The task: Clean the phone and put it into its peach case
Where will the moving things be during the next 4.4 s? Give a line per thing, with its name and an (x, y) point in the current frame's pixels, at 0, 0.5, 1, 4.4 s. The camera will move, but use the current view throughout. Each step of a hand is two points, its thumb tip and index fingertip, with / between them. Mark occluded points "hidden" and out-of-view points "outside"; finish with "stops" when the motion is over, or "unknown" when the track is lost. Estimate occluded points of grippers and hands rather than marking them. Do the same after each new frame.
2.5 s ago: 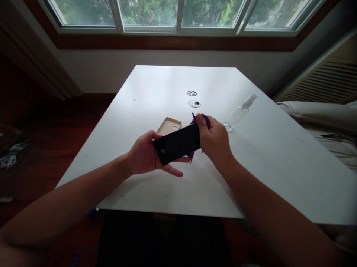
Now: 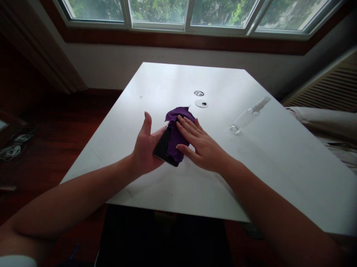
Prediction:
smartphone with black screen and cream back: (171, 143) (172, 133) (174, 146) (160, 137)
purple cleaning cloth: (178, 131) (162, 144) (181, 131) (161, 135)
left hand: (148, 112)/(184, 121) (148, 115)/(179, 127) (154, 115)/(184, 124) (165, 128)/(177, 134)
right hand: (177, 148)/(174, 120) (164, 165)/(153, 142) (186, 137)/(176, 123) (175, 164)/(165, 154)

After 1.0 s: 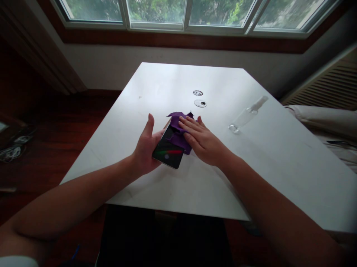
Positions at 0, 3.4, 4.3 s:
smartphone with black screen and cream back: (172, 145) (159, 137) (179, 141)
purple cleaning cloth: (180, 131) (160, 134) (200, 127)
left hand: (152, 115)/(183, 123) (164, 128)/(175, 134) (175, 119)/(184, 128)
right hand: (185, 136)/(175, 122) (174, 164)/(164, 154) (206, 117)/(201, 112)

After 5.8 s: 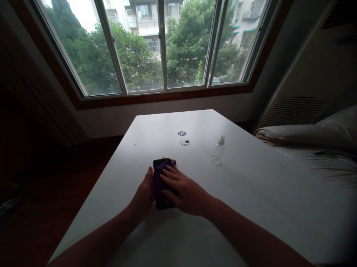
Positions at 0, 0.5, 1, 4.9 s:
purple cleaning cloth: (165, 177) (159, 185) (165, 174) hidden
right hand: (165, 193)/(159, 175) (161, 208)/(150, 194) (164, 187)/(161, 168) (172, 187)/(155, 184)

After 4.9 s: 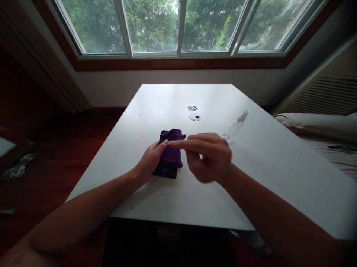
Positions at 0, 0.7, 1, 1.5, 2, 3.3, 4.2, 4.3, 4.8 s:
smartphone with black screen and cream back: hidden (168, 153) (173, 156) (172, 154) (174, 157) (181, 142) (184, 140) (185, 141) (180, 147)
purple cleaning cloth: hidden (170, 143) (171, 141) (172, 139) (181, 144) (199, 134) (198, 136) (198, 136) (186, 143)
right hand: (192, 154)/(171, 147) (171, 153)/(167, 138) (172, 149)/(171, 135) (175, 149)/(169, 140) (178, 143)/(183, 133) (197, 123)/(193, 124) (195, 127)/(193, 128) (193, 129)/(192, 129) (174, 146)/(177, 136)

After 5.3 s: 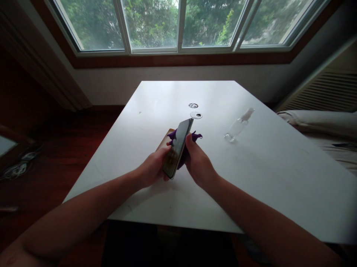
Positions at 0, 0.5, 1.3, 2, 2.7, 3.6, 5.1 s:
purple cleaning cloth: (187, 145) (190, 147) (168, 152) (182, 133) (173, 141) (197, 139) (169, 156)
left hand: (174, 145)/(179, 156) (173, 143)/(182, 155) (161, 138)/(175, 143) (166, 141)/(177, 146) unknown
right hand: (187, 133)/(173, 136) (189, 132)/(176, 138) (161, 171)/(162, 142) (178, 143)/(176, 133) (166, 169)/(166, 138) (189, 132)/(193, 136) (169, 157)/(164, 138)

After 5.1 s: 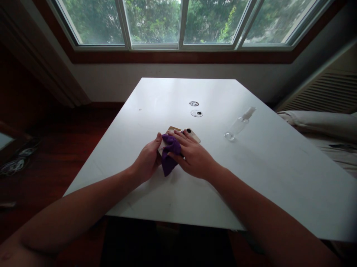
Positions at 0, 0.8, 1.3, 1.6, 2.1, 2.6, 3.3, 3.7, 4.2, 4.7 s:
smartphone with black screen and cream back: (180, 142) (169, 137) (168, 133) (175, 141) (172, 142) (173, 142) (162, 141) (166, 135) (177, 140) (175, 140)
purple cleaning cloth: (170, 153) (199, 128) (190, 146) (184, 152) (202, 143) (193, 161) (189, 165) (194, 152) (202, 153) (201, 154)
peach phone case: (172, 131) (172, 131) (172, 131) (172, 131) (172, 131) (171, 142) (159, 141) (165, 138) (176, 143) (175, 143)
left hand: (163, 133)/(173, 138) (158, 131)/(164, 133) (165, 139)/(167, 130) (175, 155)/(181, 143) (172, 149)/(169, 137) (170, 141)/(164, 132) (155, 131)/(156, 130) (146, 124)/(155, 127) (155, 127)/(156, 138) (155, 127)/(154, 137)
right hand: (170, 154)/(165, 135) (199, 130)/(194, 127) (187, 129)/(188, 143) (176, 139)/(176, 147) (197, 124)/(196, 138) (177, 142)/(175, 143) (173, 144)/(169, 153) (190, 127)/(191, 145) (199, 125)/(198, 138) (195, 126)/(191, 138)

